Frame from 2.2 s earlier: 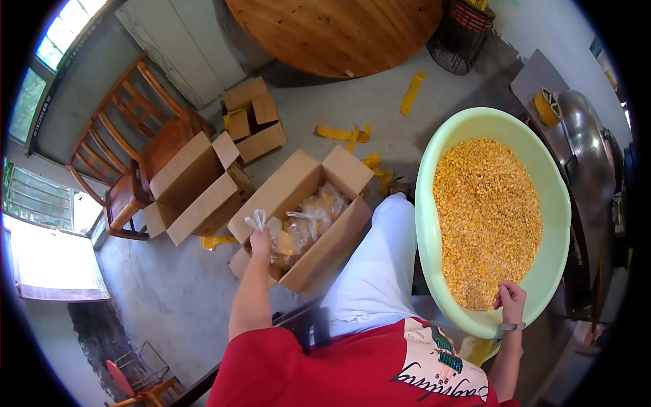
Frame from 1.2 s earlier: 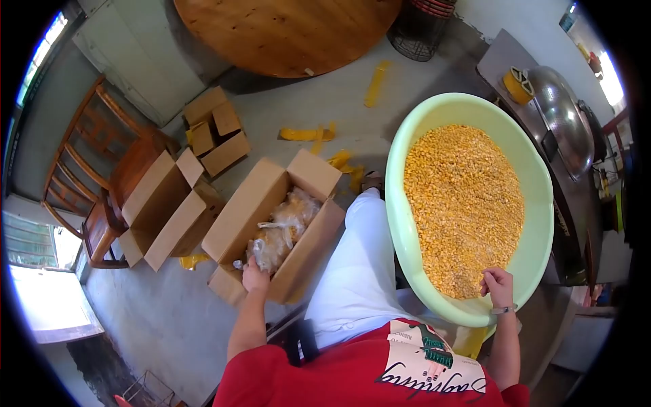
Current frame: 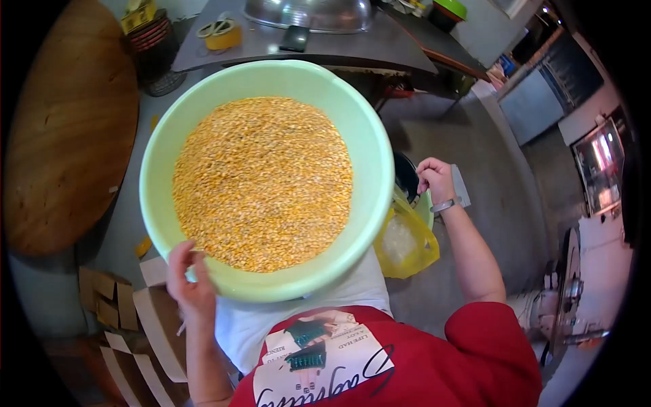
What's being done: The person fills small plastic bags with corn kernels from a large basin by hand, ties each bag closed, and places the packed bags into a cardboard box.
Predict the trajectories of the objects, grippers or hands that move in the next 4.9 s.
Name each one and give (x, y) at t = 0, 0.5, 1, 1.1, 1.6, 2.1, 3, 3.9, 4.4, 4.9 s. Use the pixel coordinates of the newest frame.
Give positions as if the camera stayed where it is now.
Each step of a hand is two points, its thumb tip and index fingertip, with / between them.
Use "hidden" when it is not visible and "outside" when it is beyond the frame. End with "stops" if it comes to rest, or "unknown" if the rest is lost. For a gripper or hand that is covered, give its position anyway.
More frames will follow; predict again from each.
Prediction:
clear plastic bag: hidden (399, 238) (401, 238) (403, 232) (419, 172) (257, 187) (248, 205) (268, 212) (273, 224) (260, 222)
left hand: (197, 258)/(192, 245) (287, 250)/(290, 240) (288, 252)/(290, 249) (287, 252)/(290, 248) (315, 247)/(310, 228) (219, 201)/(223, 195) (208, 192)/(202, 191) (240, 211)/(245, 205) (240, 226)/(225, 214) (221, 230)/(210, 218)
right hand: (422, 172)/(418, 173) (398, 254)/(404, 245) (407, 248)/(407, 249) (414, 242)/(413, 241) (440, 186)/(437, 178) (321, 174)/(313, 171) (263, 179)/(258, 178) (262, 239)/(259, 233) (267, 227)/(247, 217) (259, 223)/(244, 209)

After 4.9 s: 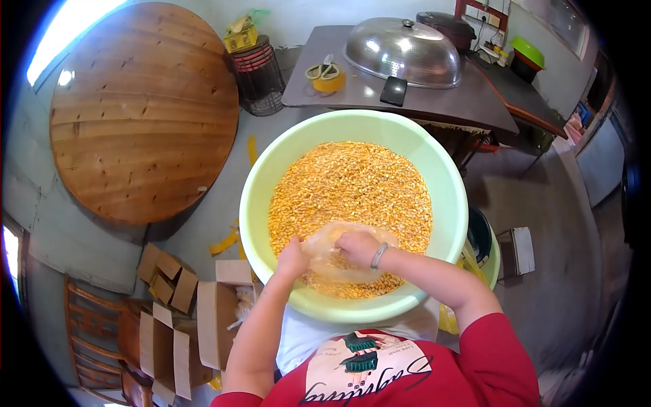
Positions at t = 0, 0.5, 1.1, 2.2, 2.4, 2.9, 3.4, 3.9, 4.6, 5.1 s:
left hand: (308, 253)/(300, 241) (313, 252)/(310, 238) (308, 252)/(304, 252) (297, 245)/(293, 239) (302, 251)/(295, 239) (311, 259)/(306, 253) (322, 267)/(314, 266) (326, 262)/(315, 256) (319, 261)/(316, 263) (314, 262)/(314, 262)
right hand: (343, 255)/(332, 241) (326, 262)/(325, 259) (357, 202)/(353, 197) (370, 202)/(372, 210) (373, 181)/(376, 189) (342, 244)/(347, 248) (360, 241)/(347, 226) (384, 217)/(381, 213) (385, 203)/(385, 211) (341, 244)/(343, 251)

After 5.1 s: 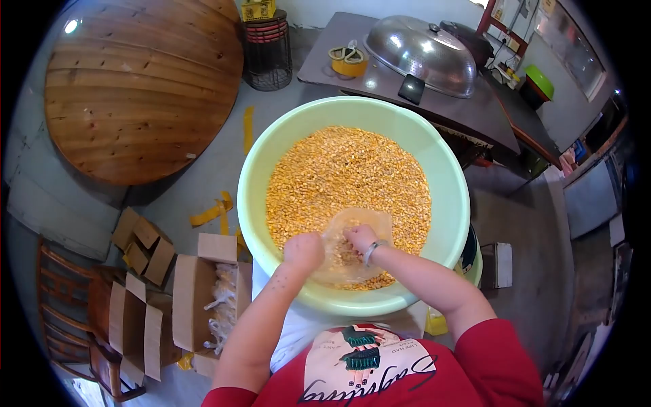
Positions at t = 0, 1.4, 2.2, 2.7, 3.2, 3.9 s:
left hand: (316, 247)/(314, 248) (320, 245)/(315, 246) (314, 244)/(312, 243) (315, 250)/(313, 247) (330, 252)/(315, 245) (327, 246)/(317, 245)
right hand: (343, 232)/(344, 239) (333, 200)/(338, 203) (332, 241)/(336, 247) (367, 249)/(361, 245) (341, 202)/(346, 190) (352, 186)/(356, 196)

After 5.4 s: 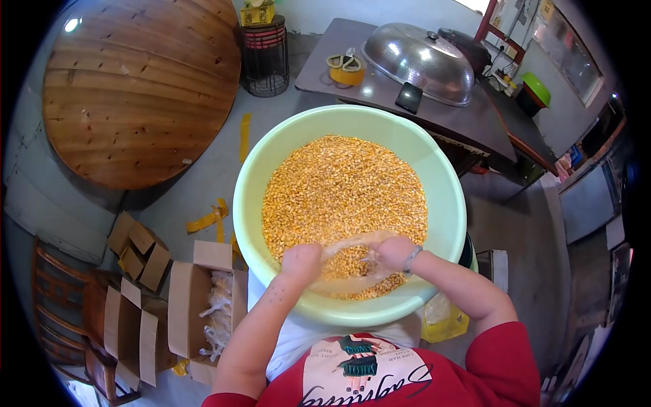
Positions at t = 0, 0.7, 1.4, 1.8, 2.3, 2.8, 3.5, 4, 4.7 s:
right hand: (372, 258)/(365, 246) (341, 219)/(349, 213) (362, 204)/(364, 210) (343, 260)/(351, 263) (364, 252)/(368, 257) (384, 259)/(387, 258) (301, 219)/(304, 206) (338, 194)/(339, 202) (330, 255)/(335, 262)

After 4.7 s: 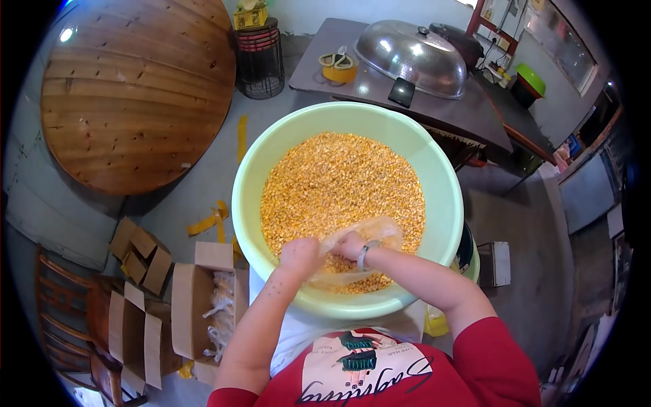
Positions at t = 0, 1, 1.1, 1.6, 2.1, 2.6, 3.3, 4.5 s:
left hand: (319, 255)/(314, 252) (317, 254)/(312, 253) (317, 254)/(312, 253) (326, 252)/(315, 253) (321, 240)/(313, 247) (323, 243)/(314, 248) (328, 248)/(319, 251) (322, 248)/(317, 250)
right hand: (328, 249)/(334, 256) (316, 215)/(322, 207) (311, 220)/(319, 214) (321, 215)/(324, 222) (348, 193)/(350, 201) (341, 244)/(344, 247) (350, 203)/(349, 200) (335, 201)/(345, 212)

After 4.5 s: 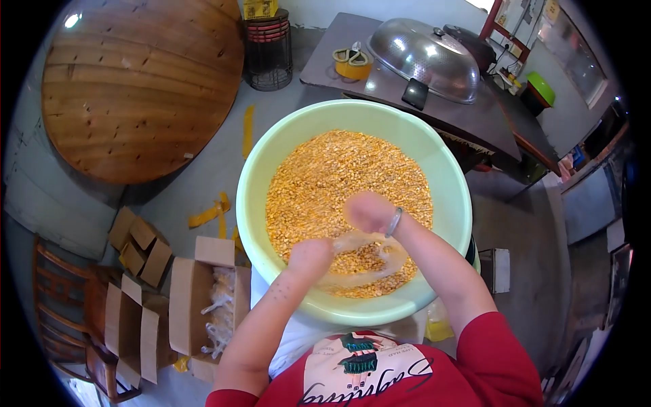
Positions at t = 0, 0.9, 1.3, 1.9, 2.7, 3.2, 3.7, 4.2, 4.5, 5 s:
left hand: (330, 252)/(324, 254) (333, 256)/(326, 257) (327, 263)/(325, 256) (316, 258)/(318, 247) (380, 238)/(380, 232) (363, 217)/(370, 211) (398, 237)/(399, 232) (397, 235)/(397, 213) (377, 250)/(370, 220) (367, 246)/(365, 225)
right hand: (346, 204)/(355, 216) (379, 245)/(378, 244) (401, 237)/(398, 236) (399, 257)/(400, 253) (385, 251)/(377, 237) (386, 224)/(381, 231) (373, 258)/(368, 252) (379, 238)/(374, 240) (376, 233)/(373, 241) (371, 246)/(364, 241)

